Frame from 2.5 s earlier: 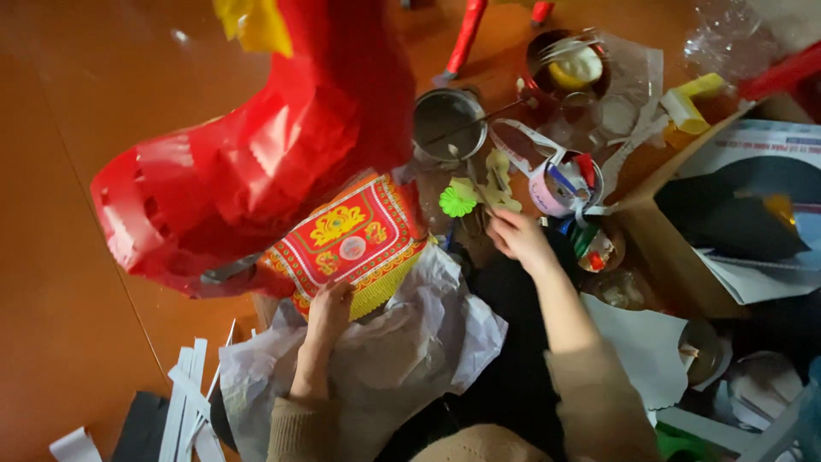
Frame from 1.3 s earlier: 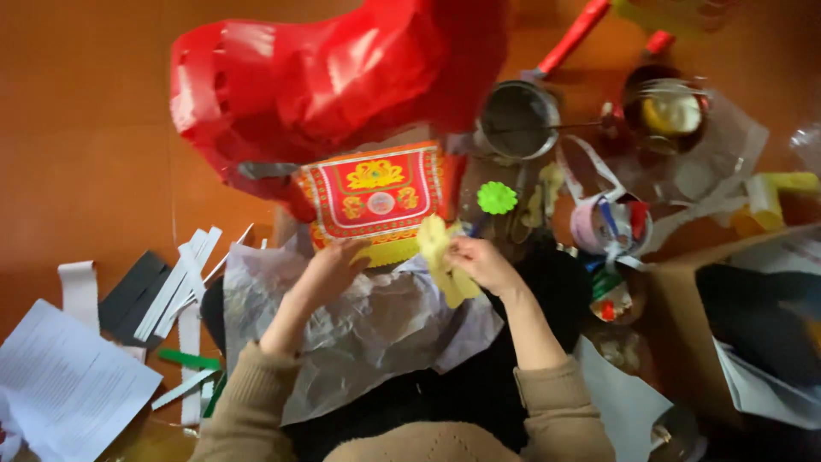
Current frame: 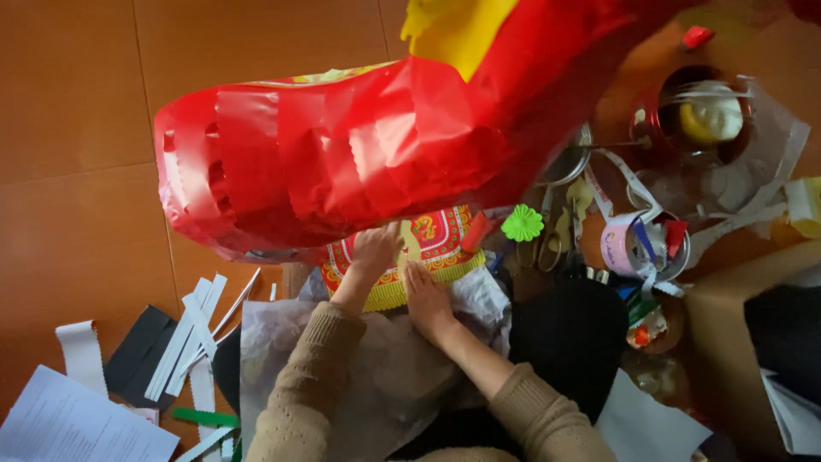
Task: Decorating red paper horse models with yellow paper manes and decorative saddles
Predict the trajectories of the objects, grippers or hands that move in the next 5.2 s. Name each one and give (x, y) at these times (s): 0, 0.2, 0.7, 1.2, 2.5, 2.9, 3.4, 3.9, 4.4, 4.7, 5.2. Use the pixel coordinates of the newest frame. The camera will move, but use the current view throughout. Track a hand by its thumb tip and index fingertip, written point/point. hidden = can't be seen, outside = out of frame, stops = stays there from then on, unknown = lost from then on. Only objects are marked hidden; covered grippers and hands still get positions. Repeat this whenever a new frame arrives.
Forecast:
red and gold paper saddle with yellow fringe: hidden hidden hidden hidden (384, 454) outside (388, 400) (642, 394) outside stops
left hand: (405, 239)/(398, 222) (391, 242)/(398, 224) (330, 291)/(322, 278) (326, 272)/(327, 286) (311, 343)/(313, 346) (260, 423)/(256, 441) (259, 335)/(264, 337) (344, 325)/(346, 320) (358, 300)/(344, 278) (356, 293)/(351, 280) (336, 272)/(348, 295)
right hand: (415, 297)/(405, 269) (413, 296)/(403, 271) (378, 302)/(371, 289) (370, 305)/(375, 309) outside (450, 363)/(437, 354) (497, 278)/(496, 289) (747, 385)/(737, 375) (765, 417)/(813, 412) (419, 317)/(415, 307) (388, 298)/(382, 290)

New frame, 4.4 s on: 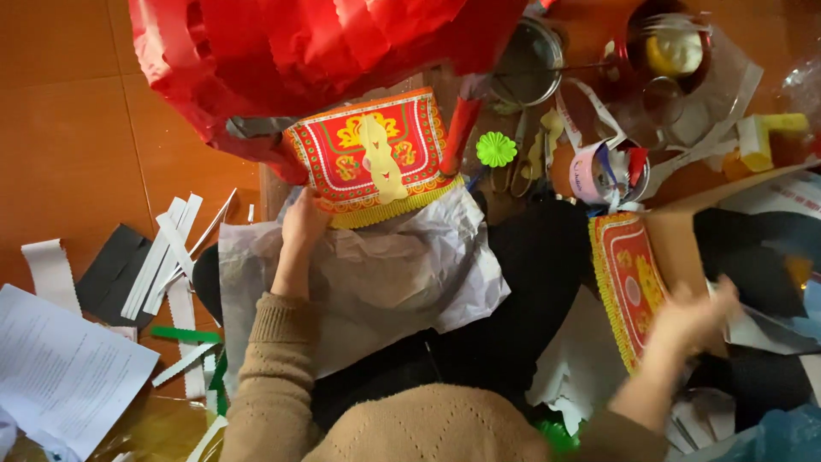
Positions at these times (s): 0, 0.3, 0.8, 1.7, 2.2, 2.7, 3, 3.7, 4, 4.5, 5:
pale yellow paper cutout: (380, 159) (380, 159) (372, 157) (350, 259) (342, 174) (350, 140) (349, 132) (350, 129) (356, 129) (331, 135) (331, 135)
red and gold paper saddle with yellow fringe: (376, 159) (377, 160) (369, 166) (320, 269) (336, 173) (342, 140) (337, 130) (345, 128) (350, 122) (331, 132) (331, 132)
left hand: (331, 214)/(317, 194) (329, 208)/(324, 196) (308, 181)/(321, 209) (233, 234)/(234, 244) (146, 122)/(152, 127) (147, 104)/(141, 111) (151, 103)/(150, 111) (228, 59)/(189, 13) outside outside (200, 26)/outside
right hand: (687, 291)/(723, 279) (389, 220)/(385, 210) (359, 203)/(353, 194) (401, 221)/(398, 214) (457, 117)/(457, 114) (469, 75)/(477, 84) (472, 57)/(492, 66) (472, 58)/(488, 62) (473, 57)/(496, 60) (457, 44)/outside (562, 39)/(589, 2)

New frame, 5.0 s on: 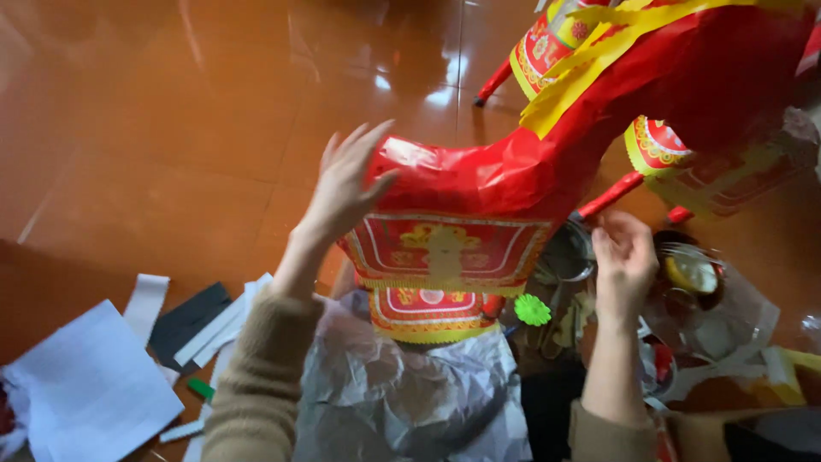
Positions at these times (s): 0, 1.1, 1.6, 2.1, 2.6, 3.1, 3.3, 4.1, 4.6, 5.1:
forked white paper strip: (246, 323) (246, 323) (246, 323) (236, 323) (191, 319) (528, 413) (584, 370) (667, 182) (659, 183) (654, 160)
left hand: (401, 173)/(389, 124) (158, 317)/(151, 309) (211, 329)/(214, 325) (235, 281)/(235, 284) (188, 274)/(189, 270) (553, 343)/(553, 326) (623, 323)/(620, 306) (716, 90)/outside (729, 81)/outside (504, 187)/(467, 106)
right hand: (599, 229)/(617, 213) (504, 325)/(503, 323) (487, 328)/(482, 321) (488, 337)/(484, 328) (480, 350)/(475, 340) (558, 355)/(571, 330) (625, 325)/(635, 316) (765, 88)/(783, 85) (766, 94)/(772, 91) (690, 264)/(695, 264)

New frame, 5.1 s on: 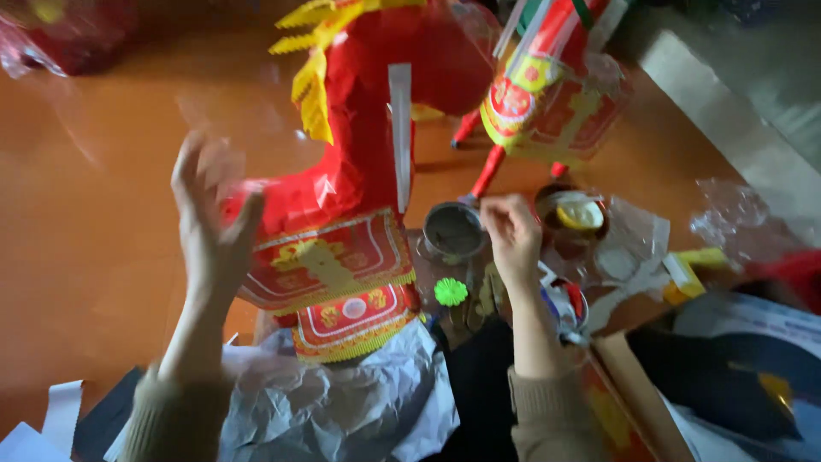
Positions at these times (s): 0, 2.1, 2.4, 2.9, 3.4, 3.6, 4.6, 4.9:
small scalloped paper horse eye: hidden (555, 315) (549, 316) (498, 295) (503, 298) (500, 303) (455, 252) (440, 234)
left hand: (259, 193)/(189, 139) (208, 375)/(216, 384) (201, 378)/(215, 392) (81, 312)/(34, 286) (53, 247)/(3, 232) (185, 326)/(170, 323) (224, 356)/(228, 359) (242, 342)/(239, 335)
right hand: (481, 208)/(482, 206) (560, 331)/(562, 331) (552, 321)/(551, 312) (488, 302)/(494, 307) (500, 297)/(502, 291) (498, 300)/(505, 295) (425, 230)/(430, 239) (449, 231)/(449, 229)

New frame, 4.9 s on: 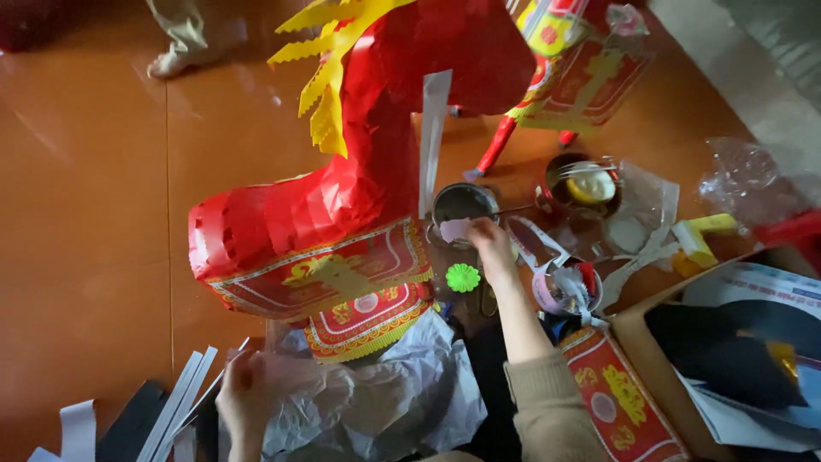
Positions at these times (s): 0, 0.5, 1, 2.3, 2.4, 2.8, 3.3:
small scalloped paper horse eye: (454, 230) (427, 255) (443, 103) (416, 86) hidden hidden hidden
left hand: (258, 362)/(253, 354) (420, 272)/(424, 274) (420, 100)/(394, 104) unknown
right hand: (467, 230)/(465, 227) (424, 302)/(415, 284) (457, 155)/(528, 12) (519, 127)/(584, 39) (554, 171)/(588, 147) (623, 361)/(619, 360) (587, 459)/(575, 440)

